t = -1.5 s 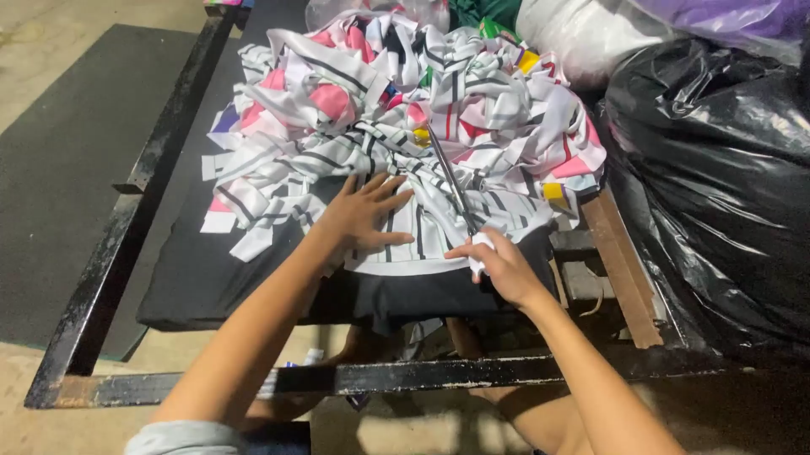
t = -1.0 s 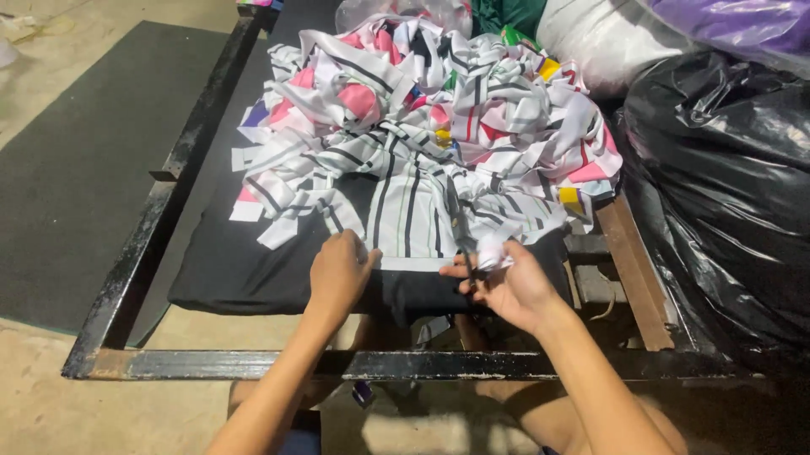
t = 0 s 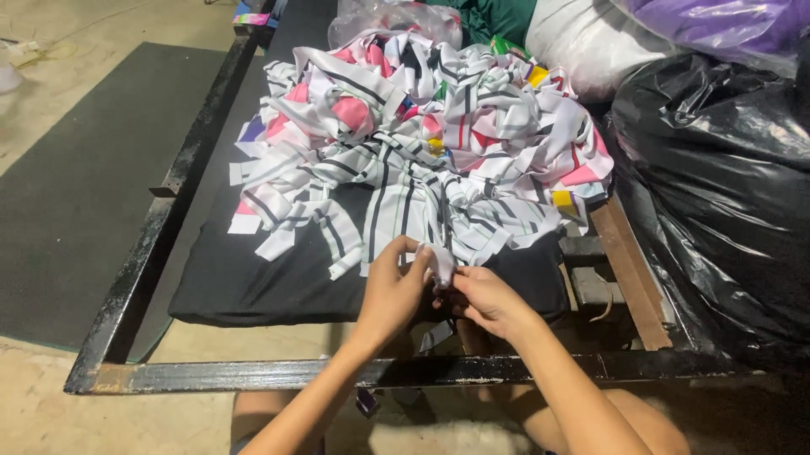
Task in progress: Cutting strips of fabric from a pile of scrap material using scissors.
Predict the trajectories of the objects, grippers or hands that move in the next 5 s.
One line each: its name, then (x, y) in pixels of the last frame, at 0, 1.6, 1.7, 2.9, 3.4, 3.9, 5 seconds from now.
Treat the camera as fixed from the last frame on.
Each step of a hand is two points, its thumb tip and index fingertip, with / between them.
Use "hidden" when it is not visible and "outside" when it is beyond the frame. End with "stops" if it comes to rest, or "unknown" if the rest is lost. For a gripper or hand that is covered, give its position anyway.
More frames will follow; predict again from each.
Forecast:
large black scissors with cloth-wrapped handle: (445, 253) hidden (411, 371) (400, 353) (396, 346) (396, 339) (389, 327)
white fabric piece with black stripes: (428, 215) (420, 226) (420, 231) stops
left hand: (427, 250)/(430, 259) (370, 267)/(358, 250) (369, 265)/(368, 262) (380, 275)/(376, 279) stops

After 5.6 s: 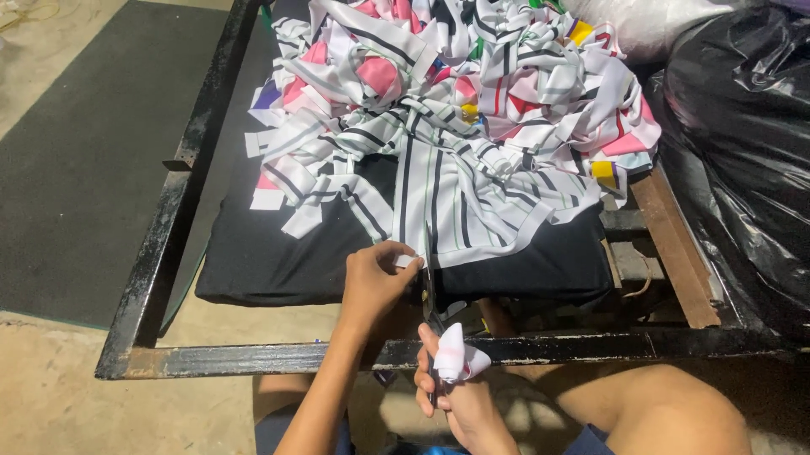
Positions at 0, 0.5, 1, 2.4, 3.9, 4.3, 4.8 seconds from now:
large black scissors with cloth-wrapped handle: (430, 296) hidden hidden (446, 295) (584, 298) (603, 297) (531, 312)
white fabric piece with black stripes: (456, 207) (460, 207) (463, 201) (462, 207) (465, 191) (468, 195) (470, 204)
left hand: (421, 260)/(416, 261) (406, 254)/(405, 239) (451, 235)/(459, 216) (417, 245)/(406, 252) (499, 240)/(501, 211) (511, 224)/(526, 193) (455, 254)/(439, 246)

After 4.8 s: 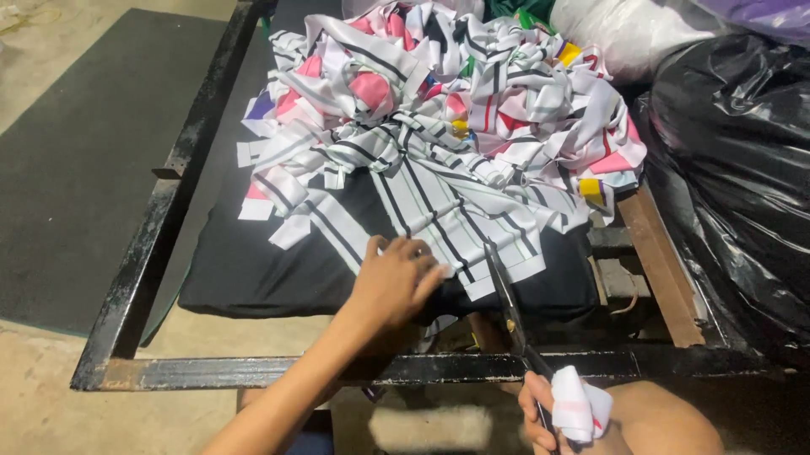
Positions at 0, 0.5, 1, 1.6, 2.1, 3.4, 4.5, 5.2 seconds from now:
large black scissors with cloth-wrapped handle: (515, 326) (515, 335) (463, 229) (444, 216) (459, 224) (455, 260) (517, 223) (519, 219)
white fabric piece with black stripes: (456, 217) (455, 216) (442, 217) (438, 212) (439, 212) (458, 220) stops
left hand: (440, 267)/(424, 259) (436, 288)/(439, 218) (425, 239)/(417, 201) (428, 251)/(412, 199) (422, 260)/(409, 204) (438, 258)/(432, 215) (465, 291)/(443, 216) (457, 304)/(437, 217)
right hand: (543, 380)/(534, 414) (569, 379)/(561, 414) (440, 297)/(456, 294) (430, 284)/(439, 284) (443, 288)/(453, 287) (449, 306)/(462, 302) (481, 273)/(495, 275) (504, 284)/(514, 281)

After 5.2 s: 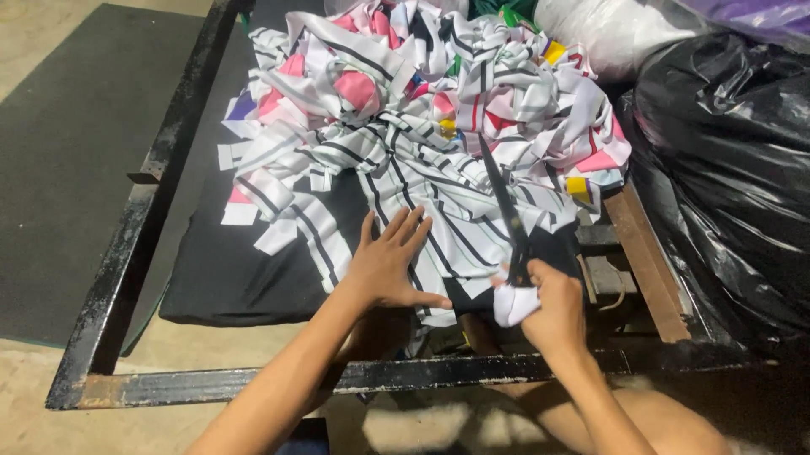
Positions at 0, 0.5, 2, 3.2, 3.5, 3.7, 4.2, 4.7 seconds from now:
large black scissors with cloth-wrapped handle: (514, 224) (509, 247) (504, 346) (485, 335) (480, 330) (480, 330) (471, 321) (463, 316)
left hand: (455, 310)/(431, 223) (447, 310)/(430, 218) (432, 301)/(417, 214) (431, 306)/(403, 208) stops
right hand: (500, 290)/(510, 286) (480, 303)/(484, 293) (550, 398)/(550, 421) (503, 383)/(533, 413) (497, 376)/(542, 402) (493, 376)/(541, 400) (486, 365)/(522, 397) (480, 359)/(515, 395)

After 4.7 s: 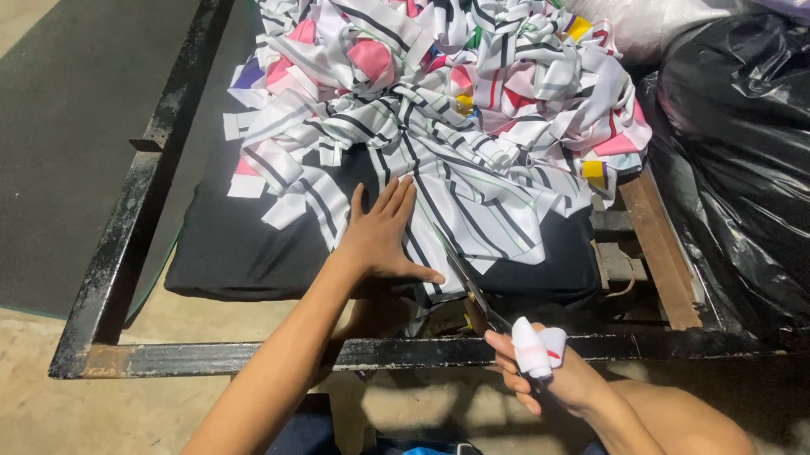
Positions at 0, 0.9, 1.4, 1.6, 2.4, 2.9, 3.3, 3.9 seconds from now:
large black scissors with cloth-wrapped handle: (475, 293) (473, 294) (470, 288) (469, 291) (458, 273) (453, 264) (446, 254) (446, 249)
right hand: (491, 336)/(526, 372) (486, 337)/(521, 371) (479, 331)/(507, 362) (480, 331)/(502, 365) (465, 309)/(486, 337) (455, 299)/(479, 328) (446, 288)/(466, 317) (446, 282)/(472, 312)

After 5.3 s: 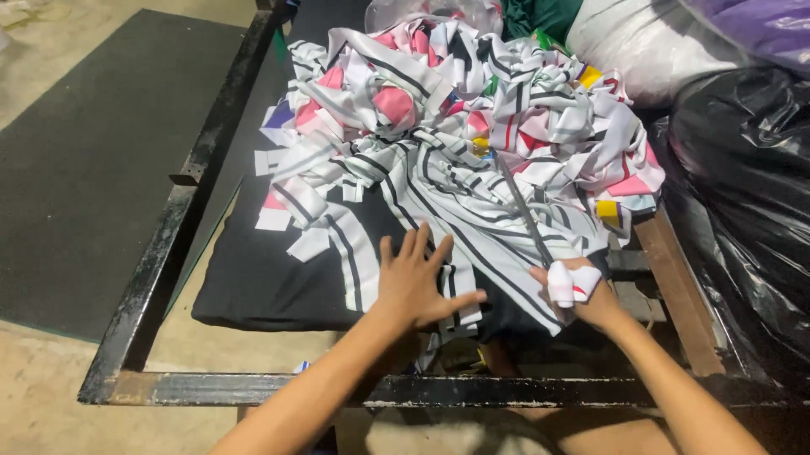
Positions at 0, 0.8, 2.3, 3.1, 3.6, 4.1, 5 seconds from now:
large black scissors with cloth-wrapped handle: (538, 240) (518, 321) (489, 290) (490, 287) (511, 304) (527, 210) (541, 316)
white fabric piece with black stripes: (487, 238) (487, 251) (482, 244) (483, 242) (483, 244) (471, 247) (491, 247)
left hand: (482, 299)/(446, 239) (464, 297)/(415, 210) (463, 301)/(411, 210) (464, 303)/(412, 215) (461, 313)/(413, 218) (455, 276)/(421, 208) (455, 278)/(404, 206)
right hand: (533, 268)/(553, 291) (542, 360)/(572, 378) (508, 326)/(543, 346) (506, 320)/(539, 347) (550, 348)/(583, 365) (546, 277)/(541, 297) (582, 351)/(589, 365)

